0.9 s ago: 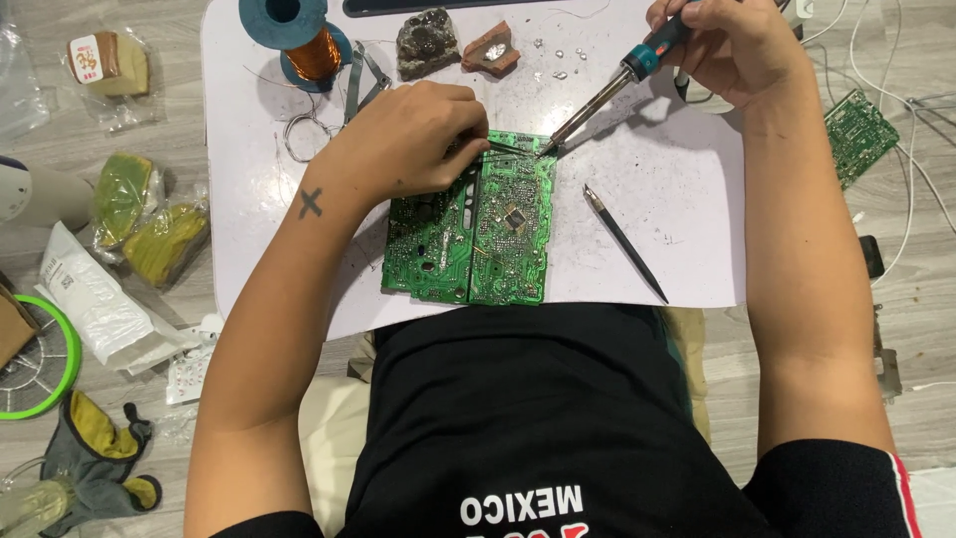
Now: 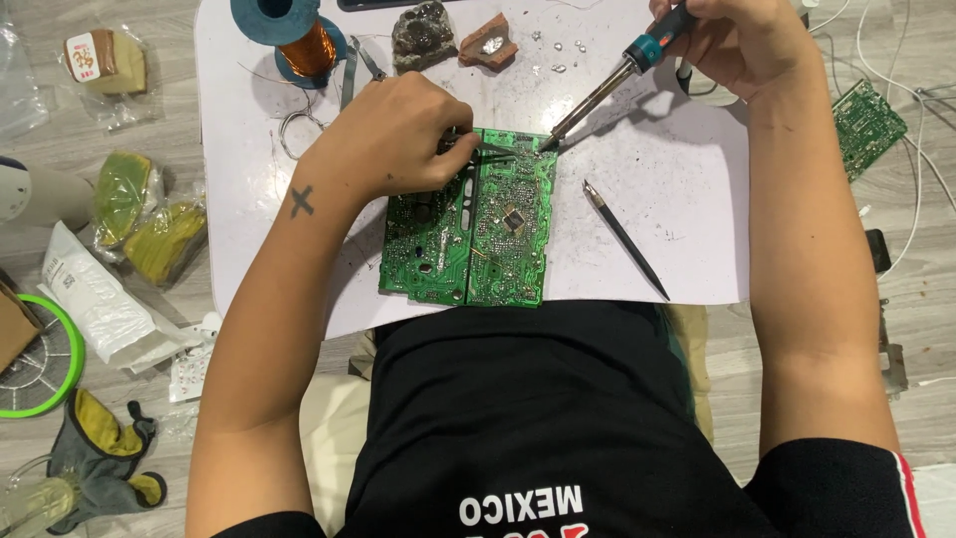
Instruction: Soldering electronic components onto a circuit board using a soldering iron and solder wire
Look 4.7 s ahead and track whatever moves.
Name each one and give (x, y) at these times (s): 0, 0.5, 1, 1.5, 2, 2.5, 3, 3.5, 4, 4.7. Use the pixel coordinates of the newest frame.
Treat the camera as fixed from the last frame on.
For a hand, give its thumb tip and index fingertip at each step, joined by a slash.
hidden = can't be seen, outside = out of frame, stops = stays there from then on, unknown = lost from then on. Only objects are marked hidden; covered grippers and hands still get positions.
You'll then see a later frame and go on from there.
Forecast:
soldering iron with teal handle: (629, 67) (627, 75) (625, 72) (622, 73) (629, 74) (627, 79) (623, 81) (615, 88) (613, 94) (622, 87)
metal tweezers: (487, 148) (490, 148) (487, 148) (485, 147) (488, 147) (485, 147) (487, 161) (490, 163) (493, 175) (498, 175)
left hand: (464, 135)/(455, 134) (473, 140)/(452, 147) (465, 141)/(451, 137) (462, 141)/(452, 132) (463, 135)/(448, 142) (465, 136)/(449, 141) (470, 144)/(449, 141) (450, 179)/(469, 144) (468, 178)/(475, 163) (471, 178)/(472, 168)
right hand: (695, 3)/outside (689, 18)/(667, 8) (688, 16)/(667, 4) (687, 16)/(669, 1) (695, 15)/(675, 2) (695, 21)/(674, 10) (690, 22)/(670, 9) (677, 31)/(660, 16) (661, 31)/(653, 20) (680, 26)/(667, 15)

